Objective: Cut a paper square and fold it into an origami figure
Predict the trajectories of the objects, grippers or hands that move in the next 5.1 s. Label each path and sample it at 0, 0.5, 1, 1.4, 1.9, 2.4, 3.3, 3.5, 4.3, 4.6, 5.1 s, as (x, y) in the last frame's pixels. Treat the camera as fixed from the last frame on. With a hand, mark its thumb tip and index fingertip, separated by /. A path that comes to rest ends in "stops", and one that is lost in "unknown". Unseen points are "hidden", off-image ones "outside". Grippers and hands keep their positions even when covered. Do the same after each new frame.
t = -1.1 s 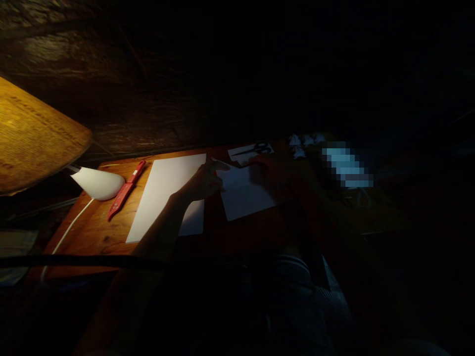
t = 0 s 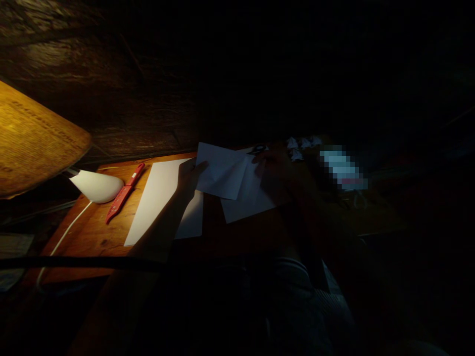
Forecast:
creased white paper sheet: (229, 172) (227, 167) (241, 171) (244, 202) (241, 183) (243, 190) (244, 201) (246, 198) stops
left hand: (210, 162)/(207, 163) (207, 160)/(205, 160) (211, 164)/(215, 169) (232, 187)/(230, 185) (223, 170)/(221, 168) (214, 173)/(224, 172) (239, 195)/(240, 174) (240, 196)/(239, 173) (236, 196)/(245, 176) stops
right hand: (261, 163)/(254, 164) (251, 166)/(253, 152) (264, 150)/(266, 154) (245, 175)/(246, 171) (248, 166)/(254, 168) (257, 163)/(249, 167) (240, 183)/(236, 173) unknown

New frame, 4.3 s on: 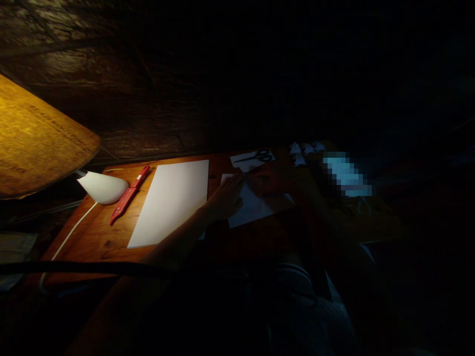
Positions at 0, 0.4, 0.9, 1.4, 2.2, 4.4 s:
left hand: (239, 200)/(248, 180) (238, 199)/(248, 179) (239, 199)/(247, 180) (238, 200)/(247, 180) (239, 199)/(246, 183) (226, 186)/(227, 176)

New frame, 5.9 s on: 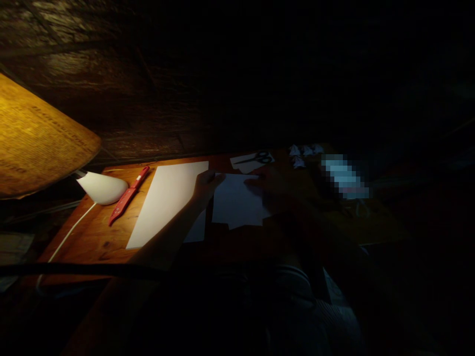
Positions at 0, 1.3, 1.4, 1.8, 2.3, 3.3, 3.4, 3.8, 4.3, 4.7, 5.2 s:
creased white paper sheet: (239, 199) (244, 210) (242, 208) (230, 194) (241, 201) (245, 200) (247, 199) (258, 177) (248, 195) (241, 194) (232, 189)
left hand: (225, 175)/(222, 178) (236, 185)/(235, 187) (233, 184)/(233, 184) (210, 170)/(210, 171) (228, 178)/(225, 179) (223, 182)/(222, 183) (223, 182)/(222, 183) (209, 170)/(208, 171) (227, 191)/(229, 167) (226, 178)/(226, 172) (218, 168)/(217, 171)
right hand: (244, 183)/(248, 183) (241, 186)/(241, 187) (243, 185)/(243, 185) (256, 173)/(257, 175) (245, 177)/(247, 178) (248, 175)/(250, 179) (249, 174)/(252, 178) (273, 157)/(274, 158) (251, 170)/(253, 172) (251, 171)/(251, 169) (246, 179)/(250, 181)

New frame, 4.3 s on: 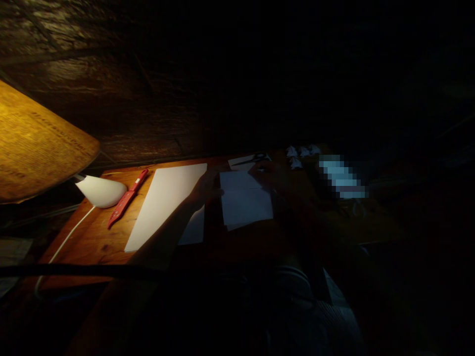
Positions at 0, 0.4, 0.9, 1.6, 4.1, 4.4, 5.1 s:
creased white paper sheet: (246, 197) (240, 195) (230, 191) (240, 166) (232, 166) (219, 166) (214, 161)
left hand: (225, 193)/(227, 169) (224, 180)/(224, 174) (216, 170)/(215, 173) (194, 158)/(209, 166) (212, 170)/(217, 169) (219, 175)/(212, 172) (217, 173)/(210, 171)
right hand: (249, 172)/(251, 173) (249, 173)/(249, 171) (244, 180)/(248, 182) (261, 159)/(263, 159) (256, 162)/(261, 168) (265, 161)/(261, 161) (262, 160)/(260, 159)

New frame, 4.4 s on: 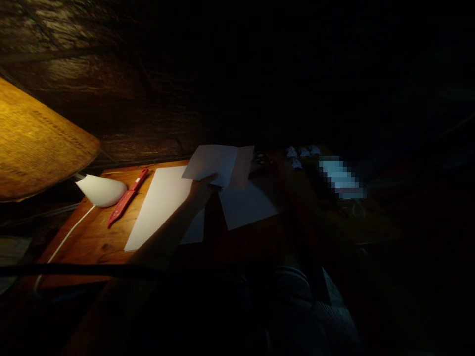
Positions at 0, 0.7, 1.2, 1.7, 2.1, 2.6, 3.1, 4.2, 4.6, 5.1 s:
creased white paper sheet: (219, 166) (215, 160) (201, 156) (192, 149) (203, 151) (199, 153) (201, 154) (216, 156) (216, 161) (212, 156)
black-handled scissors: (257, 161) (254, 159) (262, 160) (242, 180) (239, 172) (252, 167) (258, 159) (261, 156) (254, 160) (255, 159)
left hand: (219, 175)/(212, 172) (217, 173)/(210, 170) (209, 165)/(203, 166) (208, 167)/(202, 166) (212, 167)/(207, 174) (213, 167)/(211, 175) (214, 170)/(210, 174) (224, 177)/(219, 182) (220, 175)/(214, 173) (222, 175)/(217, 173)
right hand: (266, 161)/(262, 161) (262, 160)/(260, 160) (266, 155)/(264, 154) (244, 200)/(244, 197) (237, 192)/(241, 192) (247, 178)/(247, 178) (250, 168)/(249, 171) (252, 170)/(250, 166) (247, 175)/(246, 171) (248, 173)/(247, 169)

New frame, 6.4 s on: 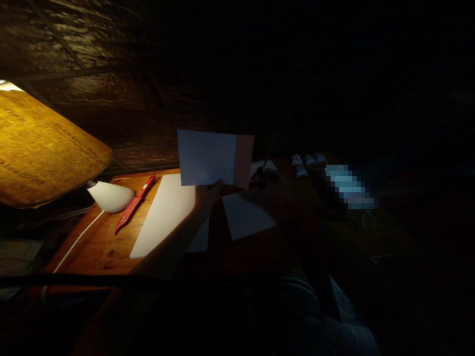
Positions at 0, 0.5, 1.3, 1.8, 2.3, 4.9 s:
creased white paper sheet: (215, 159) (216, 160) (220, 161) (223, 162) (226, 164) (195, 163)
black-handled scissors: (262, 171) (262, 171) (261, 171) (260, 173) (263, 172) (238, 179)
left hand: (225, 180)/(222, 181) (222, 182)/(222, 187) (227, 184)/(222, 186) (229, 184)/(226, 186) (232, 187)/(227, 186) (216, 178)/(226, 185)
right hand: (254, 178)/(255, 179) (254, 178)/(252, 176) (256, 177)/(253, 173) (256, 179)/(255, 178) (258, 177)/(259, 178) (248, 199)/(247, 201)

